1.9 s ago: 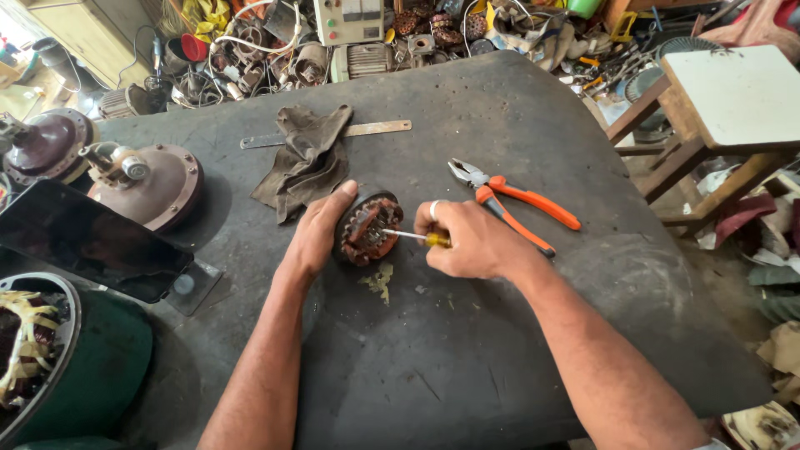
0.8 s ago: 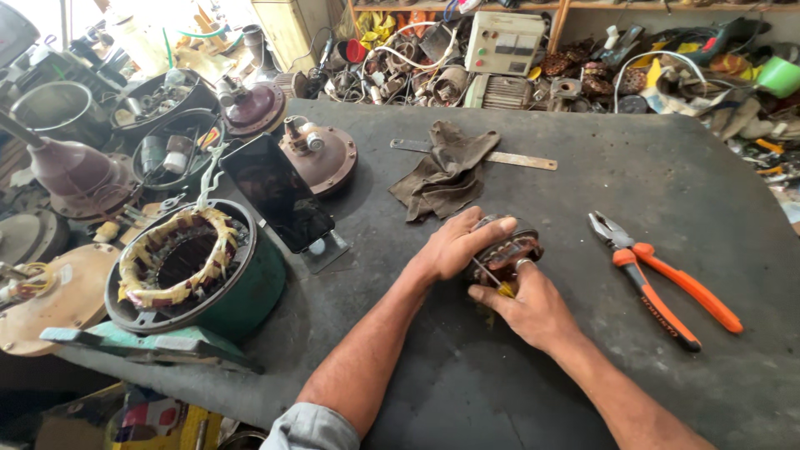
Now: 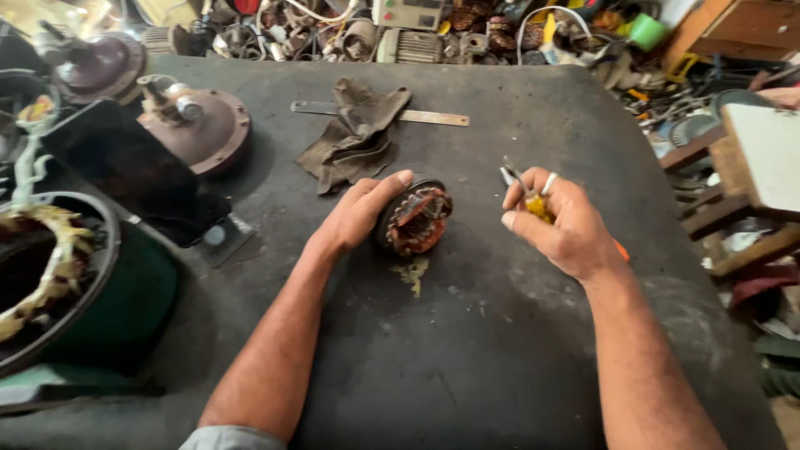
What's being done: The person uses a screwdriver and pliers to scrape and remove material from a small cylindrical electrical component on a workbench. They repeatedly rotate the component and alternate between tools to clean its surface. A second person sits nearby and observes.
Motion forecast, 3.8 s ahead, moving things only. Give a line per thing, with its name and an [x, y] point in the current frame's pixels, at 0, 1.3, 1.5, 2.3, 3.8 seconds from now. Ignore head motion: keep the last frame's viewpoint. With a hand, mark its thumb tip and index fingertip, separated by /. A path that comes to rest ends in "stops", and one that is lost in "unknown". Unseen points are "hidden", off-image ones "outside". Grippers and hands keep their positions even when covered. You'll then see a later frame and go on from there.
small motor stator with copper windings: [415, 219] [432, 209] [430, 212] [403, 193] [431, 198]
yellow-handled screwdriver: [532, 200] [487, 227] [482, 231] [448, 216] [450, 231]
left hand: [403, 178]/[411, 211] [427, 166]/[421, 184] [425, 161]/[418, 186] [393, 140]/[394, 166] [428, 163]/[424, 165]
right hand: [505, 224]/[509, 212] [477, 231]/[479, 221] [470, 237]/[472, 227] [448, 220]/[450, 224] [431, 223]/[428, 219]

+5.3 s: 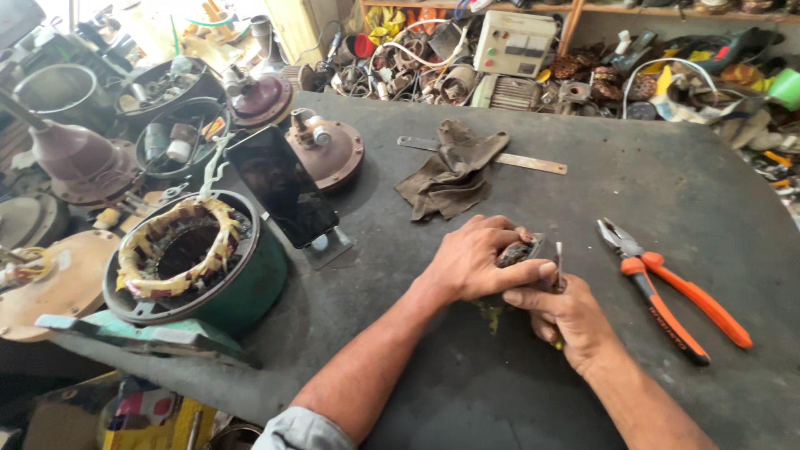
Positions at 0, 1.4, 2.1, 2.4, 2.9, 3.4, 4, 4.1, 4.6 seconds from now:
small motor stator with copper windings: [524, 256] [520, 269] [518, 253] [518, 253] [529, 260] [516, 242] [503, 241] [499, 239] [497, 244]
yellow-handled screwdriver: [559, 288] [599, 289] [597, 283] [591, 283] [611, 277] [607, 277] [552, 295] [551, 294] [537, 285]
left hand: [543, 273]/[524, 245] [528, 243]/[516, 233] [509, 209]/[500, 216] [510, 209]/[501, 215] [545, 226]/[532, 200] [512, 203]/[484, 208] [497, 195]/[500, 196] [482, 193]/[493, 196] [490, 200]/[483, 208]
right hand: [513, 296]/[534, 295] [568, 302]/[564, 291] [583, 289]/[584, 272] [576, 287]/[577, 269] [594, 277]/[602, 261] [591, 277]/[597, 265] [542, 296]/[539, 277] [541, 295]/[537, 272] [538, 294]/[529, 271]

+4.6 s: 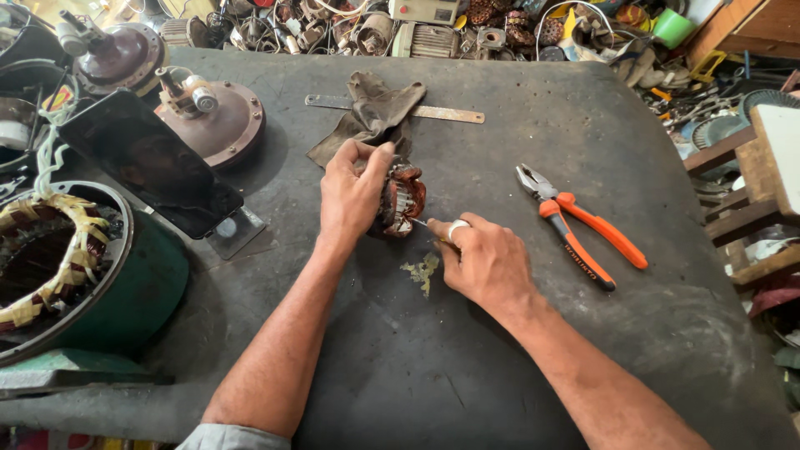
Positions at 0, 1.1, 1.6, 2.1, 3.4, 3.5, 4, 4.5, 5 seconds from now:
small motor stator with copper windings: [398, 198] [384, 183] [384, 192] [377, 189] [402, 199] stops
yellow-handled screwdriver: [440, 235] hidden [419, 224] [414, 214] [454, 223] [454, 223] [450, 220] stops
left hand: [383, 151]/[380, 160] [360, 132]/[362, 155] [369, 139]/[365, 159] [353, 140]/[364, 166] [387, 143]/[377, 158] [387, 143]/[376, 157] [377, 141]/[369, 158] stops
right hand: [441, 244]/[431, 221] [433, 239]/[418, 206] [411, 227]/[424, 215] [411, 220]/[417, 213] [441, 227]/[454, 212] [441, 230]/[451, 212] [440, 228]/[450, 215] [441, 221]/[450, 210] [442, 223]/[446, 208]

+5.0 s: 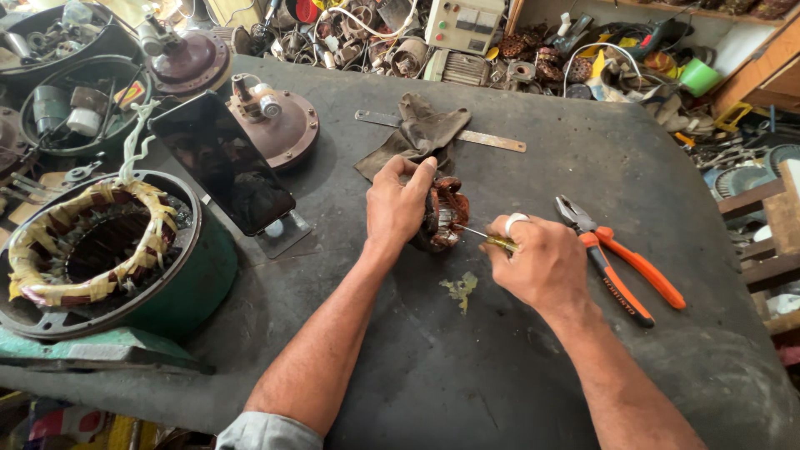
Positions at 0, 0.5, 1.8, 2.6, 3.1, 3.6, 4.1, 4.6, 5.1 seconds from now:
small motor stator with copper windings: [442, 215] [454, 216] [477, 239] [463, 228] [463, 226] [473, 237] [473, 239] [463, 236] [463, 241]
yellow-handled screwdriver: [496, 240] [491, 241] [484, 266] [568, 267] stops
left hand: [430, 159]/[418, 175] [446, 167]/[428, 178] [493, 201]/[479, 199] [477, 197]/[453, 191] [476, 192]/[456, 190] [480, 198]/[466, 206] [483, 191]/[473, 207] [467, 183]/[469, 198] [473, 186]/[471, 206]
right hand: [485, 246]/[490, 232] [489, 245]/[494, 228] [488, 234]/[482, 239] [476, 241]/[485, 180] [461, 233]/[475, 180] [471, 245]/[483, 183] [475, 236]/[491, 188] [471, 234]/[480, 183] [473, 233]/[488, 190]

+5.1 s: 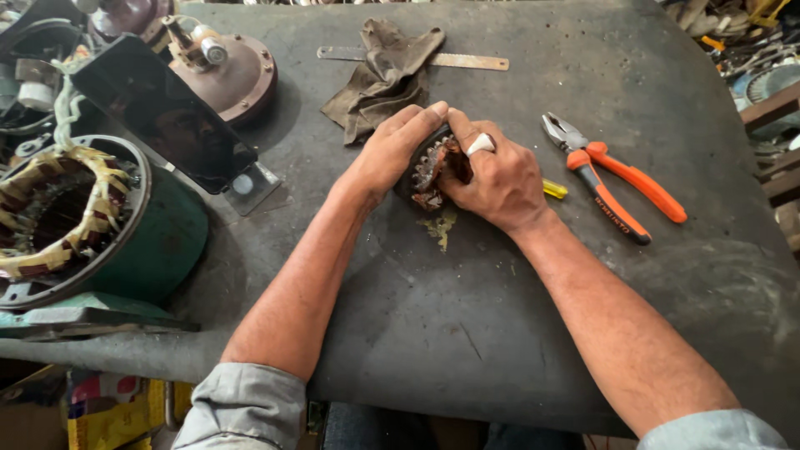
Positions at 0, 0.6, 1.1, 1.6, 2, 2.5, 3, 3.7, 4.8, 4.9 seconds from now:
left hand: [437, 107]/[441, 132] [425, 103]/[441, 117] [441, 112]/[449, 133] [429, 110]/[440, 121] [420, 97]/[440, 108] [433, 93]/[451, 116] [435, 116]/[441, 136] [455, 109]/[451, 141] [428, 98]/[445, 137] [428, 94]/[444, 133]
right hand: [444, 161]/[452, 109] [442, 164]/[434, 101] [452, 171]/[447, 97] [442, 169]/[440, 106] [441, 162]/[438, 99] [448, 157]/[445, 101] [459, 187]/[450, 118] [449, 164]/[453, 85] [486, 158]/[474, 134] [480, 171]/[464, 148]

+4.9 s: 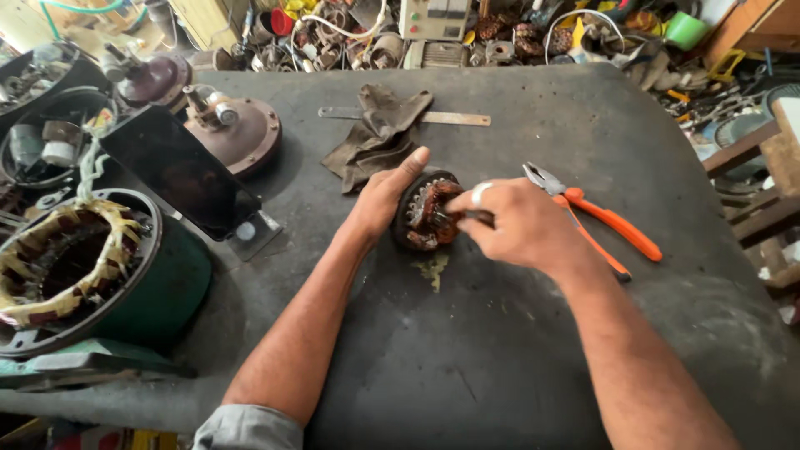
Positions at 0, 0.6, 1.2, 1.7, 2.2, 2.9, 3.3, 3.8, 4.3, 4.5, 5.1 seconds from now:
small motor stator with copper windings: [428, 212] [432, 218] [449, 216] [423, 213] [410, 201] [412, 197] [396, 193] [415, 207] [434, 222] [412, 211] [438, 220]
yellow-handled screwdriver: [537, 234] [537, 234] [537, 234] [513, 212] [468, 215] [447, 205] [435, 199] [453, 226] [458, 252] [466, 221] [538, 228]
left hand: [418, 151]/[434, 184] [430, 162]/[434, 191] [433, 174]/[434, 193] [400, 163]/[405, 179] [389, 151]/[401, 164] [390, 148]/[402, 162] [374, 145]/[395, 155] [406, 154]/[402, 178] [434, 182]/[424, 179] [402, 159]/[404, 180] [442, 175]/[429, 173]
right hand: [467, 220]/[451, 199] [469, 236]/[466, 229] [487, 207]/[483, 191] [520, 222]/[506, 203] [461, 221]/[459, 210] [461, 226]/[451, 216] [447, 220]/[437, 198] [450, 228]/[445, 216] [444, 229]/[442, 234] [460, 235]/[457, 221] [441, 221]/[447, 142]

